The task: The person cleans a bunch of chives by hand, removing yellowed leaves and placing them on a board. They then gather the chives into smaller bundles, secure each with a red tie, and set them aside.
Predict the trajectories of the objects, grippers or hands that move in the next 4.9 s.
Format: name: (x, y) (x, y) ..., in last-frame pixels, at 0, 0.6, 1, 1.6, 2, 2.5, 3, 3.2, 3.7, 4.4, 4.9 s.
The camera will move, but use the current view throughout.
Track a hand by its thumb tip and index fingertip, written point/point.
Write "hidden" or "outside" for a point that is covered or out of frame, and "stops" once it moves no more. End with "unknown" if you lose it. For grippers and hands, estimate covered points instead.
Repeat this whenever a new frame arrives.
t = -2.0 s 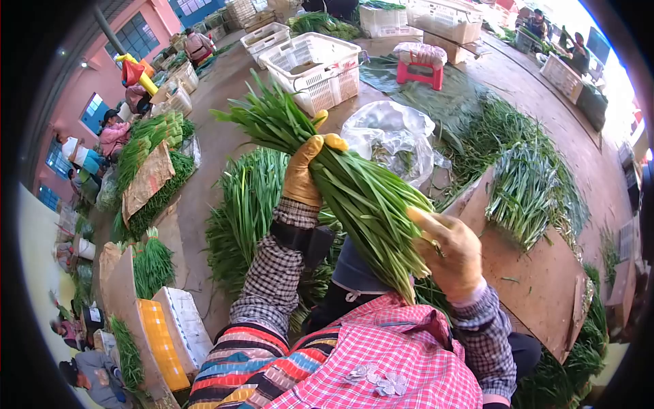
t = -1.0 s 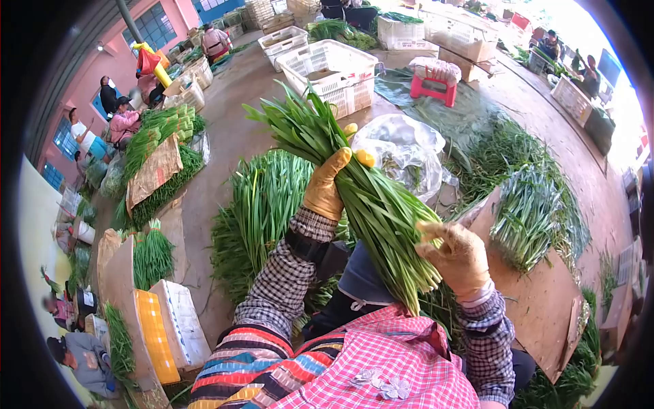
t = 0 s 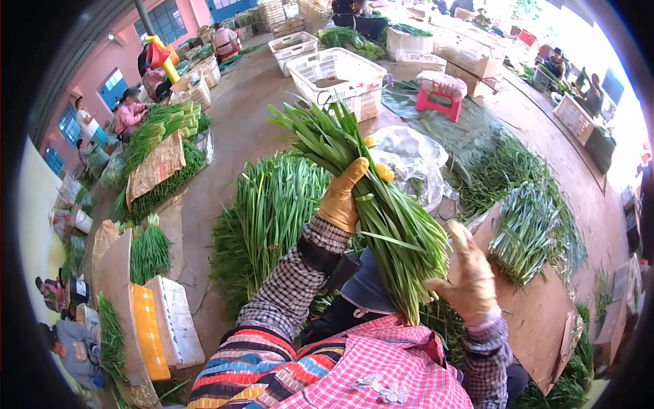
bunch of green chives: (368, 196) (529, 215) (561, 301) (559, 369) (564, 353) (534, 315) (539, 313) (540, 311) (536, 310) (538, 310) (541, 308)
left hand: (363, 163)/(372, 148) (539, 214)/(541, 151) (500, 183)/(498, 160) (549, 313)/(549, 294) (533, 324)/(525, 353) (522, 324)/(520, 323) (517, 324)/(517, 325) (515, 321)/(517, 324) (511, 317)/(513, 324) (514, 321)/(513, 327) (514, 315)/(515, 321)
right hand: (429, 283)/(456, 228) (486, 239)/(494, 206) (571, 310)/(569, 281) (568, 383)/(577, 361) (578, 361)/(582, 330) (553, 324)/(558, 323) (528, 340)/(526, 340) (520, 342)/(524, 344) (522, 344)/(542, 333) (509, 344)/(527, 333) (504, 333)/(524, 317)

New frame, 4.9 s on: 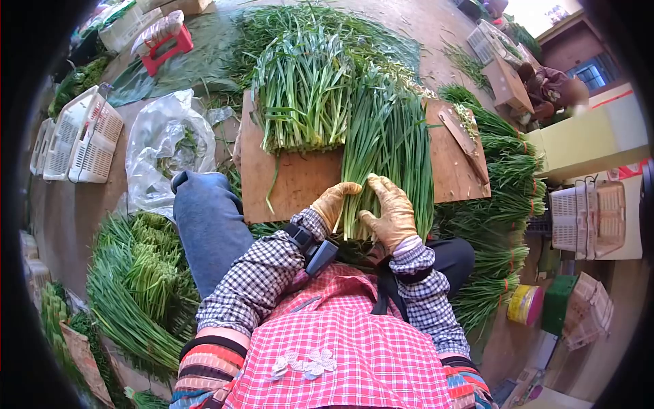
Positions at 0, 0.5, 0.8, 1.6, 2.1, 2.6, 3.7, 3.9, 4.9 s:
right hand: (367, 213)/(374, 179) (370, 204)/(373, 190) (401, 207)/(397, 215) (370, 225)/(375, 223) (358, 253)/(366, 252) (343, 272)/(350, 276) (354, 235)/(350, 228) (382, 213)/(390, 196) (397, 202)/(405, 196)

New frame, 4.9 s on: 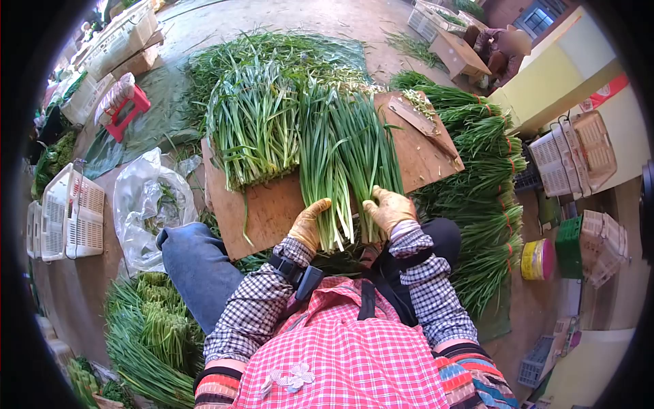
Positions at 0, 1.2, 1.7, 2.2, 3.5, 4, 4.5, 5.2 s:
left hand: (327, 201)/(337, 200) (332, 201)/(338, 203) (340, 204)/(334, 199) stops
right hand: (364, 204)/(371, 196) (390, 146)/(388, 152) (383, 193)/(411, 170) (374, 177)/(381, 159) (357, 166)/(367, 148) (364, 158)/(355, 137) (374, 137)/(377, 132) (369, 147)/(368, 130)

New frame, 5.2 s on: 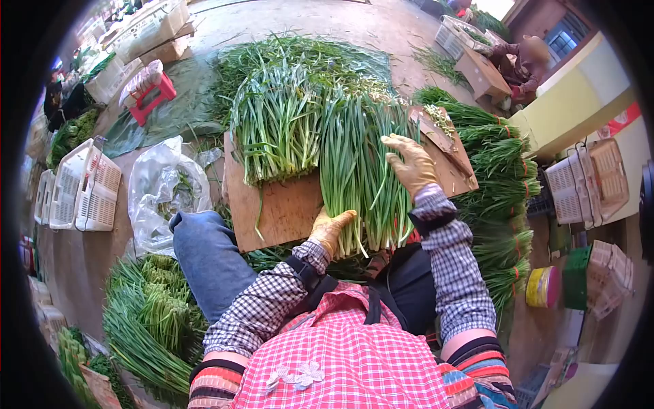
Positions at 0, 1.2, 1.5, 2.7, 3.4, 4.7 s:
right hand: (386, 157)/(387, 140) (381, 248)/(390, 252) (379, 205)/(380, 201) (381, 239)/(388, 236) (378, 235)/(379, 228) (374, 235)/(378, 238)

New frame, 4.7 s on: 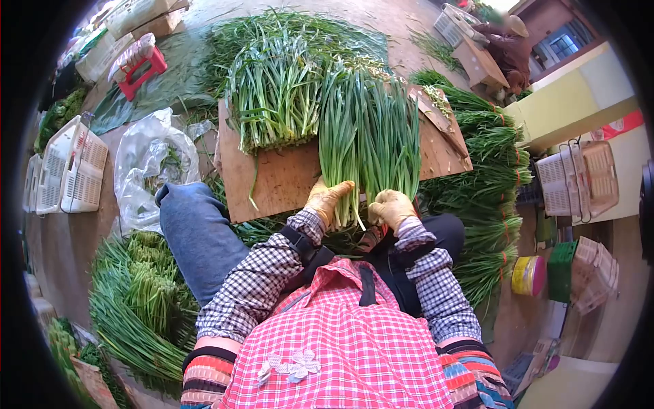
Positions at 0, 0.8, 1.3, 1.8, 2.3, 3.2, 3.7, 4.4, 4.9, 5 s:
bunch of green chives: (368, 146) (374, 142) (370, 147) (371, 151) (370, 152) (371, 154) (368, 152) (381, 154) (435, 101) (428, 90)
left hand: (352, 183)/(344, 174) (354, 177)/(349, 170) (361, 182)/(348, 172) (357, 184)/(347, 175) (356, 183)/(346, 175) (352, 182)/(344, 176) (361, 181)/(350, 172) (375, 194)/(371, 181) (404, 166)/(404, 160) (407, 156)/(409, 156)
right hand: (372, 207)/(375, 211) (317, 175)/(319, 147) (394, 177)/(391, 184) (383, 195)/(393, 196) (378, 217)/(385, 214) (279, 246)/(279, 225) (397, 181)/(389, 192) (381, 200)/(381, 187) (400, 168)/(395, 156) (395, 171)/(391, 161)

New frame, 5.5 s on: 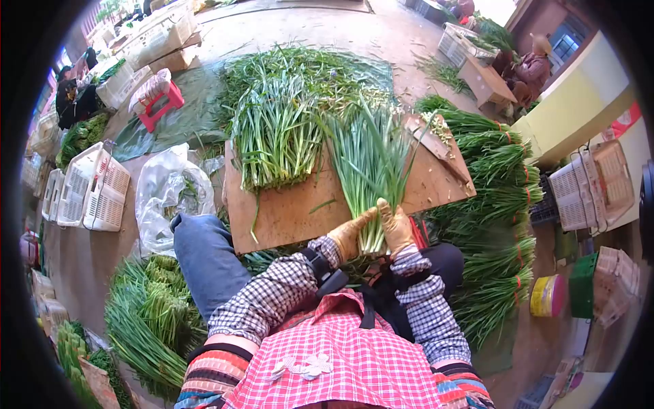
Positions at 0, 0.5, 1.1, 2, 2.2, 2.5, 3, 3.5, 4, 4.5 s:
bunch of green chives: (370, 174) (361, 181) (358, 176) (370, 175) (382, 170) (385, 166) (398, 169) (428, 145) (399, 162) (408, 174)
red tie strip: hidden hidden hidden hidden hidden (410, 300) (465, 275) (434, 204) (394, 187) (392, 186)
left hand: (369, 210)/(382, 222) (359, 220)/(376, 226) (351, 218)/(366, 221) (335, 208)/(363, 209) (349, 209)/(368, 205) (354, 208)/(371, 205) (365, 206)/(386, 202) (381, 187)/(420, 192) (399, 214)/(395, 208) (398, 222)/(392, 197)
right hand: (380, 202)/(380, 206) (366, 206)/(383, 203) (357, 230)/(371, 211) (447, 290)/(447, 290) (426, 304)/(430, 304) (419, 318)/(422, 315) (479, 304)/(477, 300) (475, 227)/(469, 224) (439, 191)/(433, 191) (430, 191)/(426, 192)

